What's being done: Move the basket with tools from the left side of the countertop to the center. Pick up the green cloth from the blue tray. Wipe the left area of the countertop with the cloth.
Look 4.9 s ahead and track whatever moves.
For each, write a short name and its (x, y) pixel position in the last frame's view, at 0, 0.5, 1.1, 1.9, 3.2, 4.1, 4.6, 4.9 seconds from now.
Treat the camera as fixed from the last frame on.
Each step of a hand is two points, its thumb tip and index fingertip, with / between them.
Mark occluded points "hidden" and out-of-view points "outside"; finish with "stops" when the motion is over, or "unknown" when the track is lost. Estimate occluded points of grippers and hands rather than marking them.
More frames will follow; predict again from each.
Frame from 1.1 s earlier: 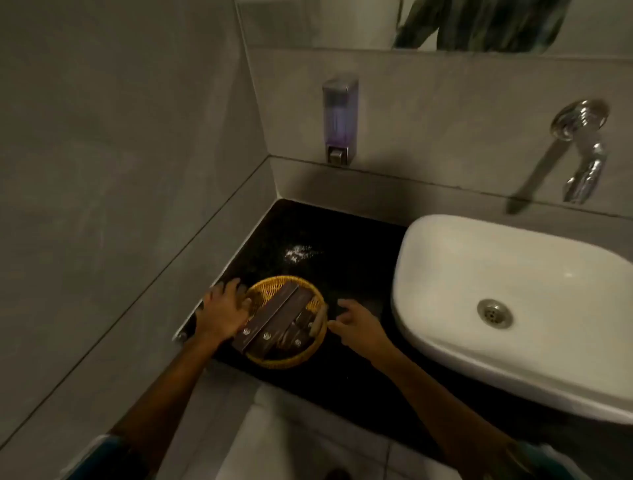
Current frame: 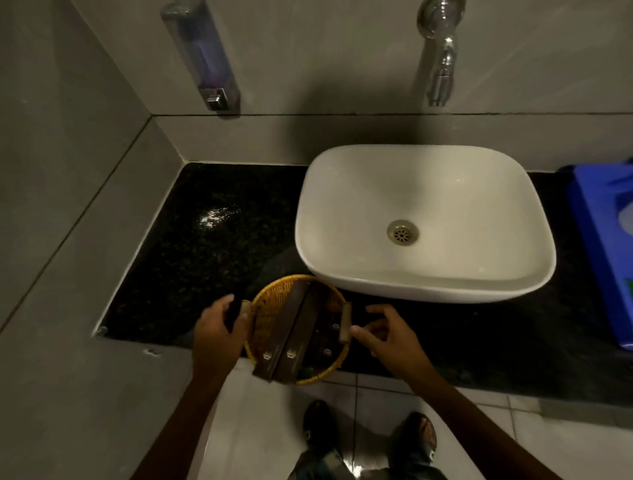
green cloth: hidden outside outside (245, 236) (261, 207) (198, 210) (291, 207) (204, 222)
left hand: (249, 314)/(239, 299) (629, 270)/outside outside (241, 236)/(226, 221) (179, 259)/(168, 244) (168, 257)/(159, 245) stops
right hand: (358, 330)/(368, 315) outside outside (254, 242)/(254, 204) (244, 215)/(253, 197) (188, 228)/(187, 211) (269, 217)/(284, 202) (187, 243)/(190, 224)

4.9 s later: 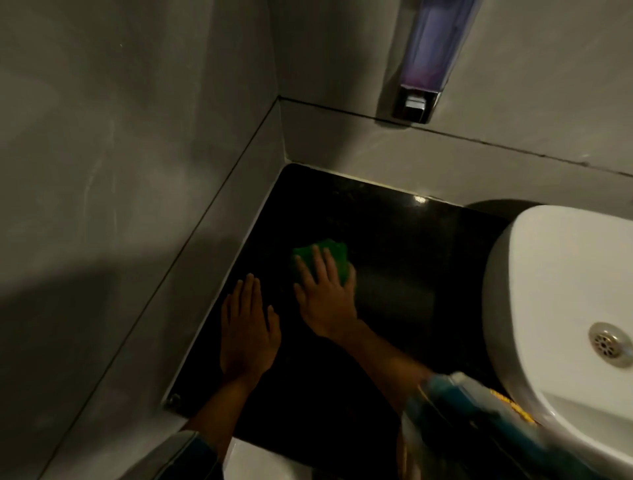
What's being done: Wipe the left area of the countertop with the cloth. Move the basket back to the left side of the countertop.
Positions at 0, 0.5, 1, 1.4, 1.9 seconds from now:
round wicker basket with tools: (404, 457) (404, 457) (466, 467) (451, 445) (353, 357)
green cloth: (321, 261) (379, 233) (390, 257) stops
left hand: (270, 306)/(255, 282) (271, 308)/(255, 280) (301, 315)/(291, 292) (424, 460)/(395, 472) (312, 348)/(291, 381)
right hand: (296, 286)/(299, 258) (349, 238)/(364, 219) (546, 479)/outside outside (439, 396)/(440, 409)

